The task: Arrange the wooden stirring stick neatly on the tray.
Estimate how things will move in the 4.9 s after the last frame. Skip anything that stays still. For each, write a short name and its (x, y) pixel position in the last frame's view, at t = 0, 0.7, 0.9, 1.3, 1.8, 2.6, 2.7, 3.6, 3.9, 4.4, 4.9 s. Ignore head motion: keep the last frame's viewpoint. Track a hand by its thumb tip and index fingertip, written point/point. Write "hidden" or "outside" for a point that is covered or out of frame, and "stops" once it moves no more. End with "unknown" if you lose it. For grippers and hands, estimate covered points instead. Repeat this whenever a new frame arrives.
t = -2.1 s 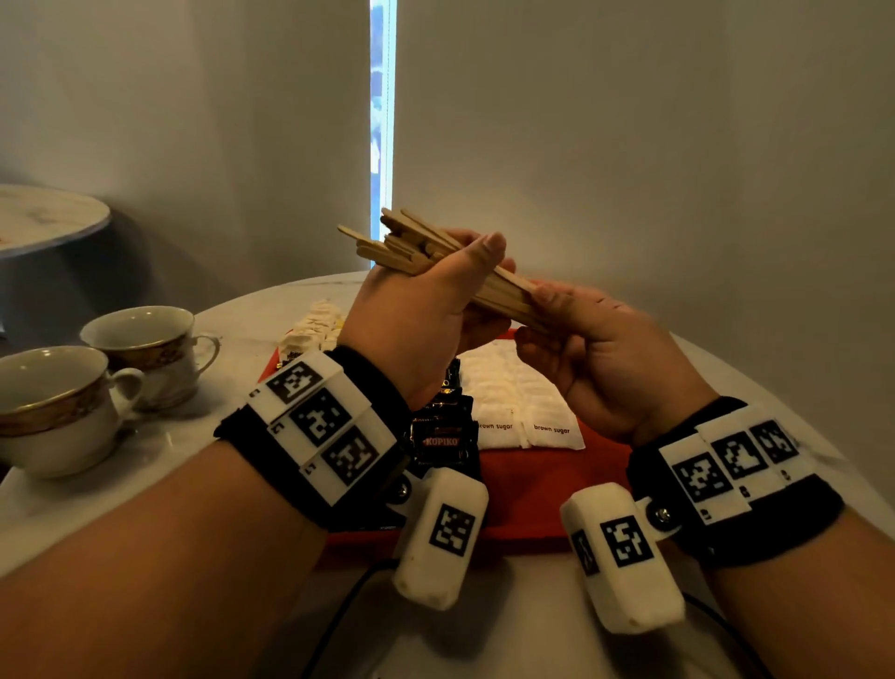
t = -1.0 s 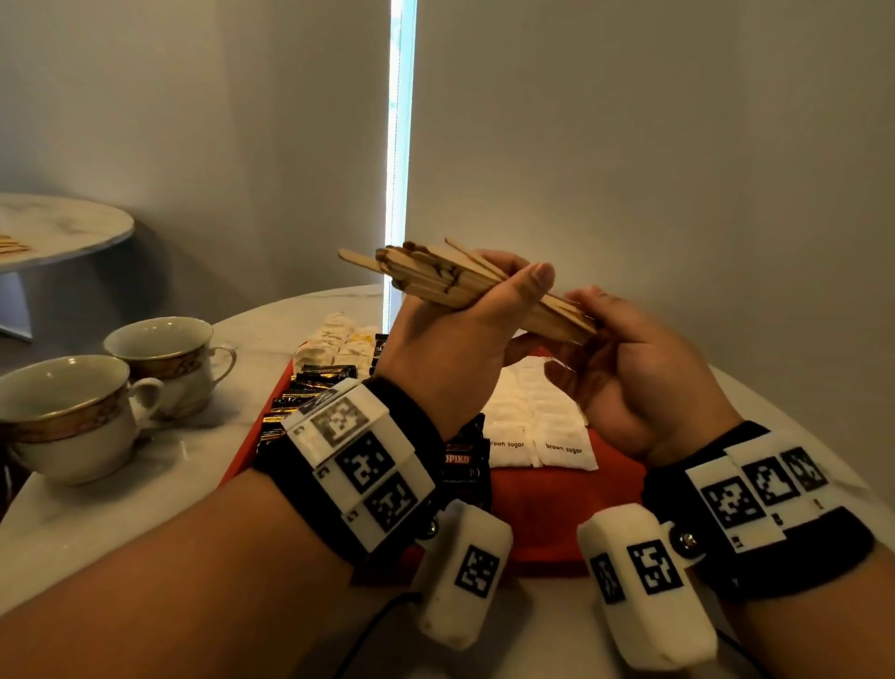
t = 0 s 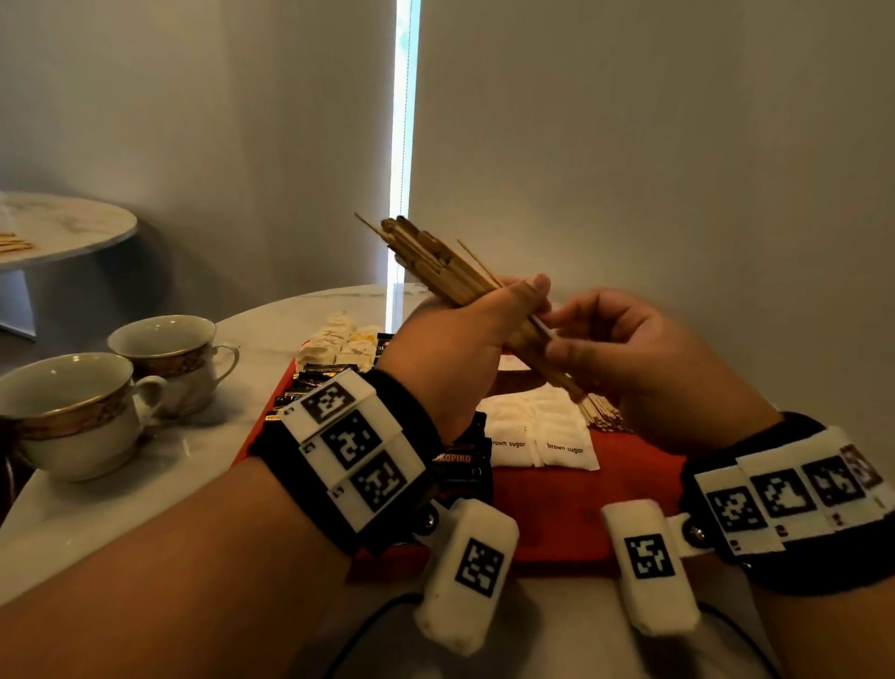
bundle of wooden stirring sticks: (482, 301) (501, 320) (481, 344) (576, 472) (556, 479) (547, 458) (542, 475) (555, 356) (566, 392) (570, 411) (574, 330)
left hand: (538, 285)/(545, 311) (533, 258)/(524, 303) (519, 272)/(505, 300) (648, 409)/(626, 434) (612, 404)/(610, 409) (588, 374)/(594, 382) (581, 382)/(593, 380) (518, 264)/(506, 288) (577, 283)/(533, 251) (583, 435)/(563, 420) (623, 344)/(594, 365)
right hand: (541, 346)/(550, 326) (506, 382)/(503, 395) (547, 327)/(516, 379) (639, 268)/(604, 287) (539, 353)/(525, 344) (553, 311)/(521, 294) (541, 333)/(503, 332) (569, 411)/(561, 397) (577, 437)/(557, 422) (574, 454)/(570, 439) (806, 197)/(706, 241)

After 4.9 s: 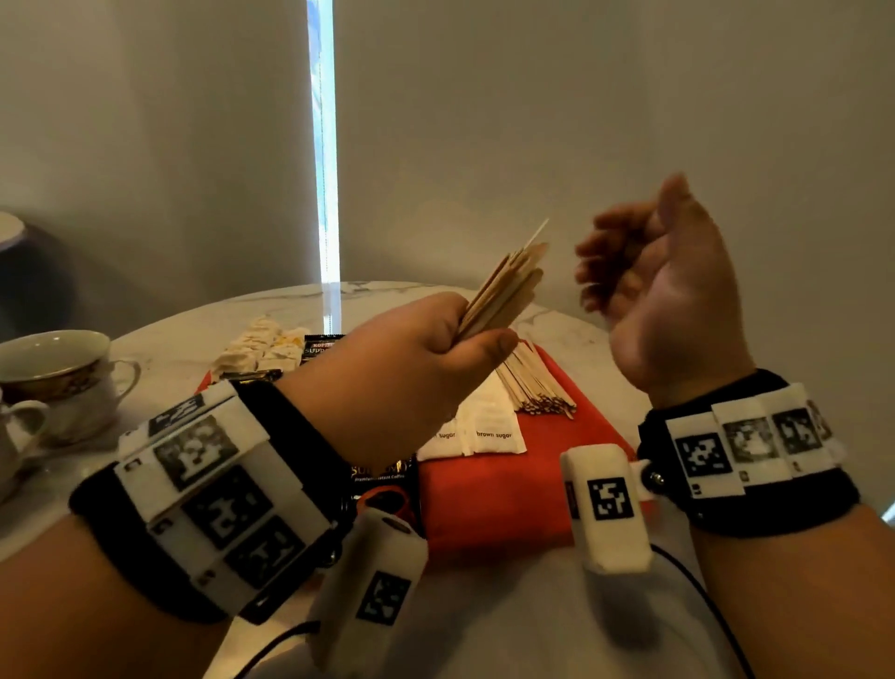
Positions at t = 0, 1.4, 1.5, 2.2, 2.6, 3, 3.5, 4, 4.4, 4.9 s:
bundle of wooden stirring sticks: (475, 319) (497, 373) (495, 366) (477, 350) (474, 351) (477, 315) (428, 274) (431, 298) (417, 277) (429, 301)
left hand: (520, 330)/(497, 352) (546, 393)/(532, 390) (543, 386)/(524, 387) (519, 387)/(488, 296) (501, 371)/(475, 376) (508, 333)/(508, 333) (482, 252)/(487, 278) (447, 256)/(458, 282) (420, 240)/(423, 249) (464, 272)/(459, 276)
right hand: (672, 184)/(596, 228) (631, 246)/(466, 230) (714, 202)/(502, 181) (470, 296)/(506, 321) (467, 290)/(509, 307) (509, 236)/(501, 259) (449, 361)/(429, 342) (473, 350)/(476, 335) (643, 229)/(532, 274) (564, 223)/(463, 278)

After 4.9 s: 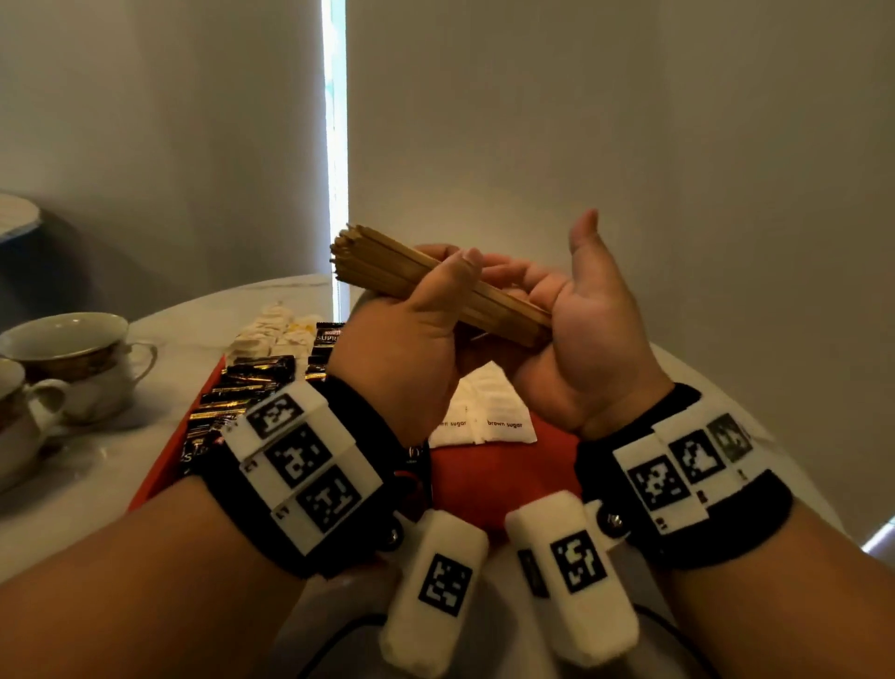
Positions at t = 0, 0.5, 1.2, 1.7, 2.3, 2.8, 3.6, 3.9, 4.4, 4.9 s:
bundle of wooden stirring sticks: (445, 288) (457, 298) (461, 340) (483, 371) (481, 377) (454, 297) (425, 260) (429, 275) (430, 277) (464, 303)
left hand: (481, 258)/(476, 263) (494, 274)/(502, 299) (472, 229)/(467, 279) (329, 136)/(427, 155) (454, 207)/(520, 240) (481, 246)/(477, 274) (468, 222)/(477, 230) (482, 245)/(477, 254) (491, 234)/(490, 261) (536, 292)/(527, 318)
right hand: (583, 211)/(477, 266) (462, 391)/(442, 360) (434, 396)/(427, 389) (442, 418)/(472, 406) (436, 427)/(466, 409) (455, 395)/(462, 367) (581, 249)/(463, 305) (573, 245)/(448, 287) (474, 303)/(440, 284) (433, 381)/(433, 379)

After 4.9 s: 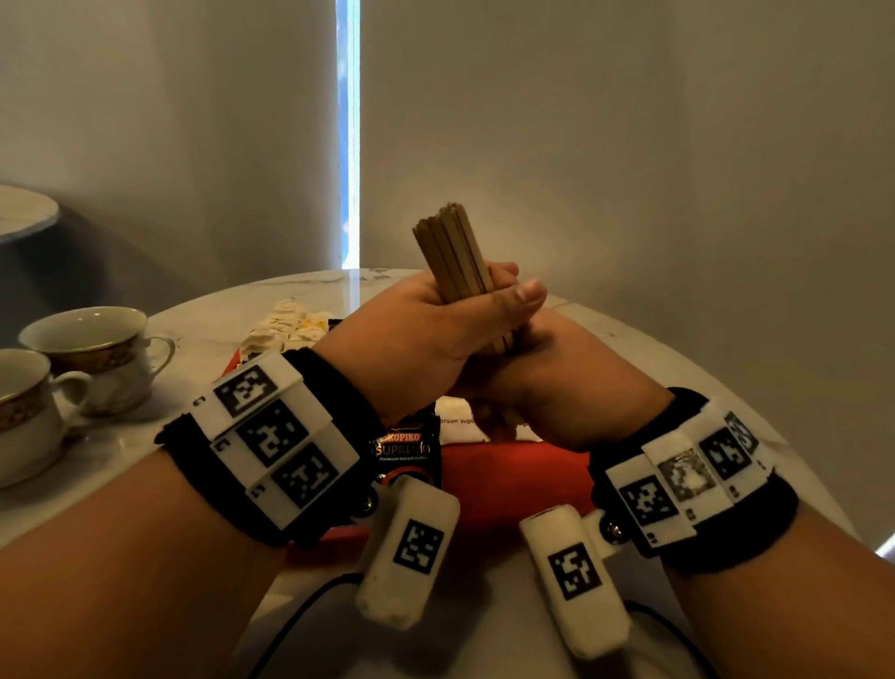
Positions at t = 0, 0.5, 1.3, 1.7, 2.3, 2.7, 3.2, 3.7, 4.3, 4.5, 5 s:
bundle of wooden stirring sticks: (478, 301) (476, 362) (493, 327) (447, 275) (446, 277) (467, 313) (461, 344) (529, 334) (556, 339) (550, 340) (546, 351)
left hand: (550, 290)/(541, 316) (468, 190)/(509, 229) (547, 311)/(520, 265) (492, 234)/(507, 270) (481, 247)/(485, 277) (519, 285)/(533, 318) (441, 202)/(450, 250) (400, 209)/(427, 230) (395, 222)/(435, 250) (401, 224)/(438, 251) (405, 228)/(441, 256)
right hand: (445, 377)/(447, 376) (442, 429)/(463, 400) (470, 413)/(493, 405) (578, 220)/(458, 302) (528, 234)/(469, 290) (462, 377)/(448, 338) (431, 378)/(441, 368) (501, 342)/(494, 345) (546, 341)/(558, 348) (543, 352)/(548, 345) (527, 352)/(549, 341)

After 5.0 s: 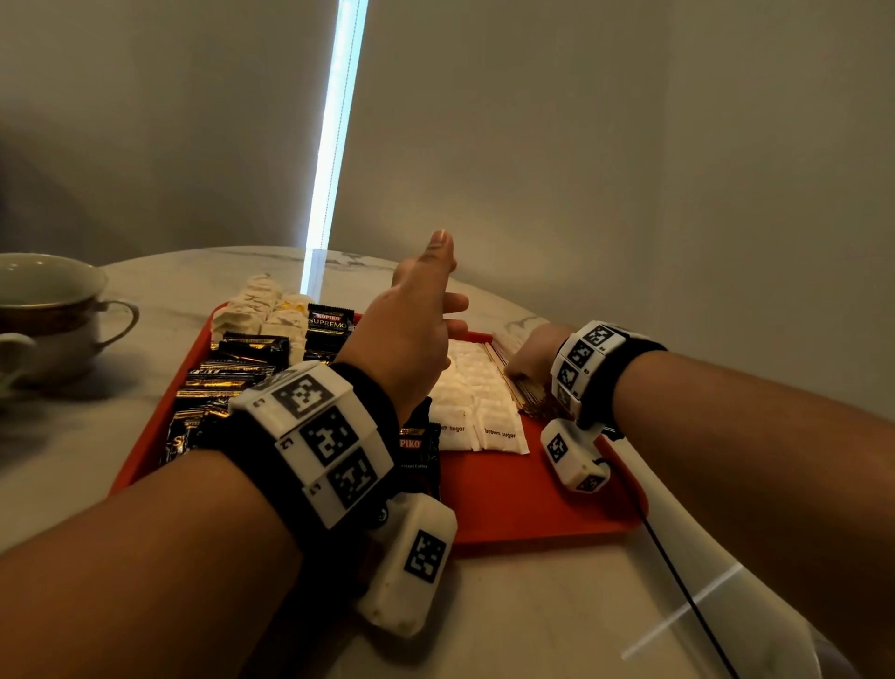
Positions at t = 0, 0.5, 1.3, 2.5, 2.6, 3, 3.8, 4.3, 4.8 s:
bundle of wooden stirring sticks: (526, 364) (524, 369) (524, 371) (539, 384) (541, 384) (538, 381) (535, 379) (532, 376) (557, 388)
right hand: (509, 363)/(528, 354) (509, 365)/(536, 360) (524, 369)/(522, 359) (574, 424)/(532, 349) (568, 421)/(530, 354) (560, 414)/(531, 359) (527, 416)/(506, 336) (545, 418)/(524, 340) (561, 421)/(544, 359)

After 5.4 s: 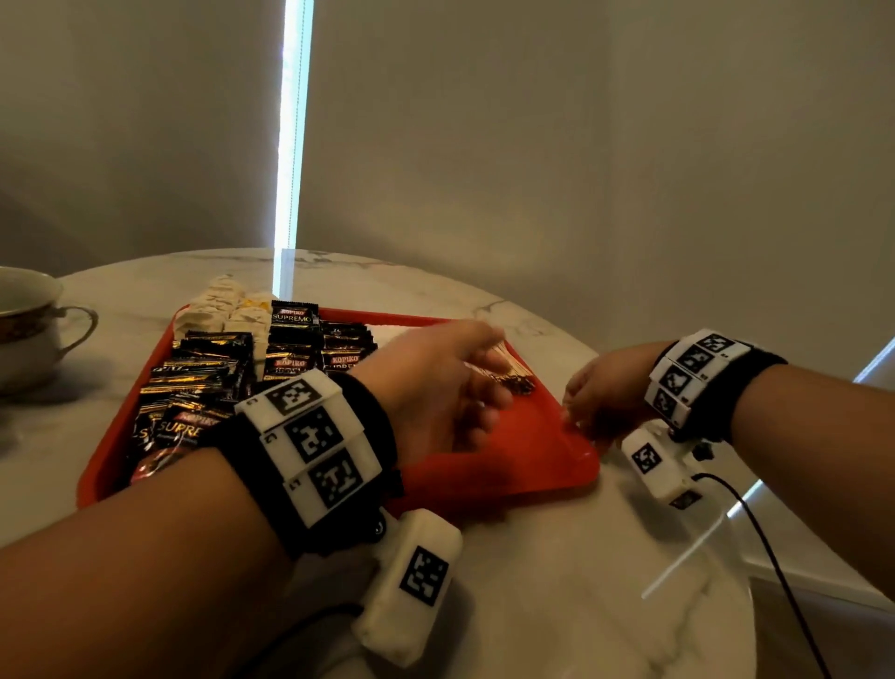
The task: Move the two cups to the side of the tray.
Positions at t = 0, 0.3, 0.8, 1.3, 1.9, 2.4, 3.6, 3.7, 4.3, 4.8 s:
red plastic tray with sachets: (352, 398) (354, 399) (359, 332) (295, 295) stops
white teacup with gold patterned band: hidden hidden outside outside outside outside outside outside outside (292, 153)
white teacup with gold patterned band: (22, 330) (22, 330) (22, 330) (22, 330) (22, 330) (22, 330) (22, 330) (22, 330) (8, 312) (501, 262)
left hand: (500, 335)/(506, 375) (543, 452)/(512, 494) (414, 357)/(408, 393) (276, 299)/(280, 315) (247, 313)/(241, 292) (244, 298)/(251, 290) (94, 350)/(111, 332) (84, 365)/(108, 347) (68, 341)/(18, 319) (328, 180)/(354, 197)
right hand: (572, 424)/(576, 427) (577, 431)/(575, 438) (532, 378)/(531, 387) (439, 346)/(447, 345) (438, 344)/(437, 341) (439, 340)/(435, 339) (168, 313)/(172, 320) (129, 321)/(129, 324) (86, 301)/(78, 325) (521, 271)/(507, 279)

